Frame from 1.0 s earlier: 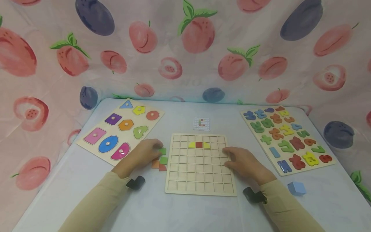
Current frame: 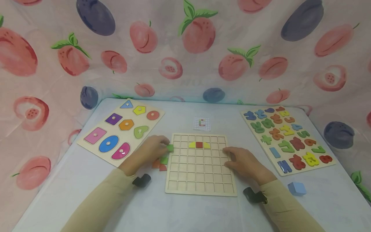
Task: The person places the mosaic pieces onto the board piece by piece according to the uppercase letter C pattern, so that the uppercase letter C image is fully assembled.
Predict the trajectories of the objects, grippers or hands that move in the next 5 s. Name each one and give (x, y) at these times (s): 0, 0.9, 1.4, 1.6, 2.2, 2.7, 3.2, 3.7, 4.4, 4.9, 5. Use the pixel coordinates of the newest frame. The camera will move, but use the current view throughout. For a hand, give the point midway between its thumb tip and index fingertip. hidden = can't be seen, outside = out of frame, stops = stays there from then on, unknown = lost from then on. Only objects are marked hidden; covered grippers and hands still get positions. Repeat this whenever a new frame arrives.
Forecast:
green square tile: (170, 148) (184, 150) (190, 151) stops
left hand: (171, 146) (185, 148) (191, 149) (192, 150) (192, 149) (193, 150) (193, 149) (189, 147) (176, 148) (167, 151) (166, 152)

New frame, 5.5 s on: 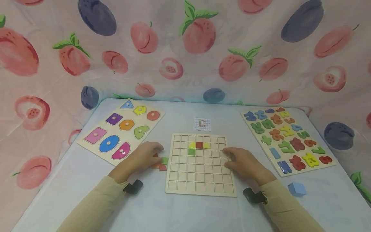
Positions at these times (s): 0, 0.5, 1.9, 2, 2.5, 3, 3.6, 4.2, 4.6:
green square tile: (165, 161) (165, 160) (165, 158) (165, 157) (166, 154) (174, 157) (182, 158) (187, 159) (189, 159)
left hand: (165, 154) (165, 154) (166, 156) (166, 156) (167, 154) (174, 156) (182, 157) (187, 156) (190, 157)

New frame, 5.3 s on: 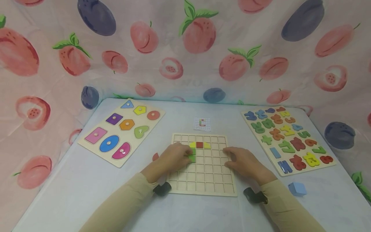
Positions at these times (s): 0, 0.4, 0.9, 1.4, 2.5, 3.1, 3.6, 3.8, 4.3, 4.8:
left hand: (193, 157) (193, 157) (194, 156) (187, 150) (164, 149) (158, 154) stops

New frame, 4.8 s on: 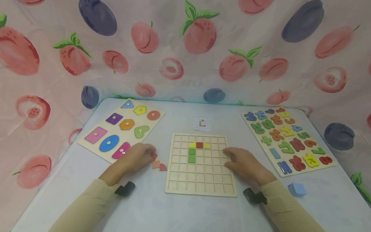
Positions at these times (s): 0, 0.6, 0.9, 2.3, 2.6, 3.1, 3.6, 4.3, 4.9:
red quarter-circle tile: (154, 157) (154, 154) (158, 154) (168, 152) (171, 152) (177, 153) (183, 156) (189, 163) (191, 167)
left hand: (156, 155) (159, 154) (163, 155) (173, 154) (176, 155) (182, 156) (188, 159) (193, 165) (194, 165)

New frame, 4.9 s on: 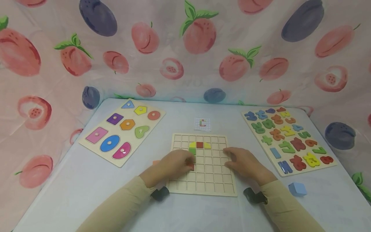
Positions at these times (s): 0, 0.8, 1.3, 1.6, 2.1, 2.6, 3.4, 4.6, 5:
left hand: (194, 165) (195, 164) (195, 166) (195, 166) (194, 165) (182, 157) (165, 158) (157, 160) (157, 160)

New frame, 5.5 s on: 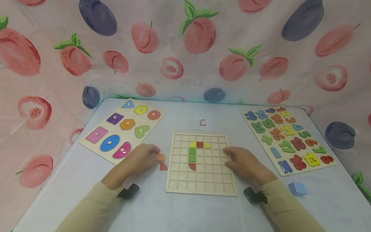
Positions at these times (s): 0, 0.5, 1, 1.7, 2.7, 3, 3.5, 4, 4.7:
orange square tile: (161, 157) (169, 158) (177, 160) (183, 163) (193, 164) (194, 165) (196, 166) stops
left hand: (161, 156) (169, 156) (177, 159) (184, 161) (193, 163) (195, 163) (196, 164) stops

